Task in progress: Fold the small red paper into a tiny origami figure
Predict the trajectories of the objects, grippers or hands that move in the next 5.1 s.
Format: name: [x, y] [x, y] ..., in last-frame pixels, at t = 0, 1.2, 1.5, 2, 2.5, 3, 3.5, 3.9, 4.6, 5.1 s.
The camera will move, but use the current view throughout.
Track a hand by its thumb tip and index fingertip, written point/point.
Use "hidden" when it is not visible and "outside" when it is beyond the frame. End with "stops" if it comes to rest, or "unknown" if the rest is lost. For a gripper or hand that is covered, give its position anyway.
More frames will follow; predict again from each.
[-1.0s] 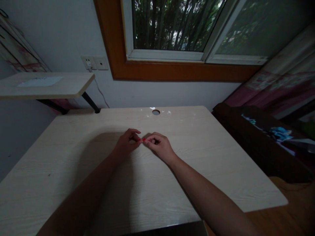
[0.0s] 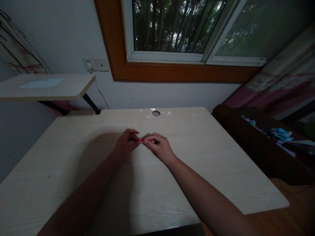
left hand: [141, 142]/[137, 134] [140, 139]/[138, 136] [140, 140]/[138, 137] stops

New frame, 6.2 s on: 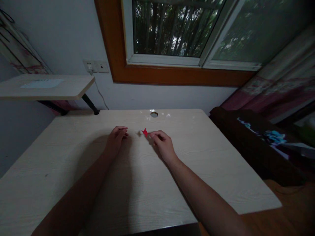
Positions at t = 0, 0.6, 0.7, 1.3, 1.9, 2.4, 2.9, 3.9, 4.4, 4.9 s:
small red origami crane: [145, 132] [145, 134] [145, 134] [169, 134] [185, 136] [184, 137] stops
left hand: [126, 129]/[127, 129] [127, 130]/[129, 131] [128, 131]/[129, 131] [128, 131]/[129, 132] [129, 131]/[129, 132] [128, 131]/[130, 132] [130, 133]/[131, 133] [140, 167]/[140, 144] [140, 169]/[140, 146] [139, 169]/[139, 147]
right hand: [152, 135]/[150, 135] [153, 137]/[151, 137] [153, 136]/[151, 137] [175, 136]/[175, 137] [188, 136]/[191, 139] [184, 141]/[186, 142] [187, 142]/[186, 142] [145, 169]/[142, 146] unknown

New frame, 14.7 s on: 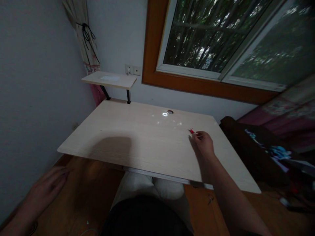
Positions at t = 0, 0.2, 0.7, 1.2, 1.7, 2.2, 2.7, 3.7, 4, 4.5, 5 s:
small red origami crane: [192, 132] [191, 132] [185, 132] [160, 135] [157, 138] [156, 137] [155, 138] [157, 139] [157, 137] [157, 139] [157, 140]
left hand: [65, 176]/[72, 173] [102, 159]/[106, 156] [145, 140]/[148, 141] [153, 138]/[154, 134] [153, 139]/[154, 139] [152, 138]/[152, 138] [152, 138]/[152, 138] [153, 139]/[154, 138] stops
right hand: [194, 135]/[196, 133] [190, 133]/[192, 132] [189, 134]/[188, 134] [164, 137]/[162, 136] [162, 141]/[159, 140] [162, 140]/[159, 139] [162, 141]/[159, 139] [164, 139]/[161, 140] stops

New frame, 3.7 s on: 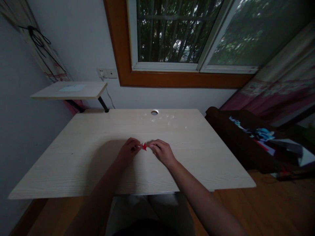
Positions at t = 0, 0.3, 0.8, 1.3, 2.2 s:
right hand: [151, 145]/[149, 146] [151, 145]/[149, 146] [151, 145]/[149, 147] [151, 145]/[149, 146] [155, 141]/[153, 141]

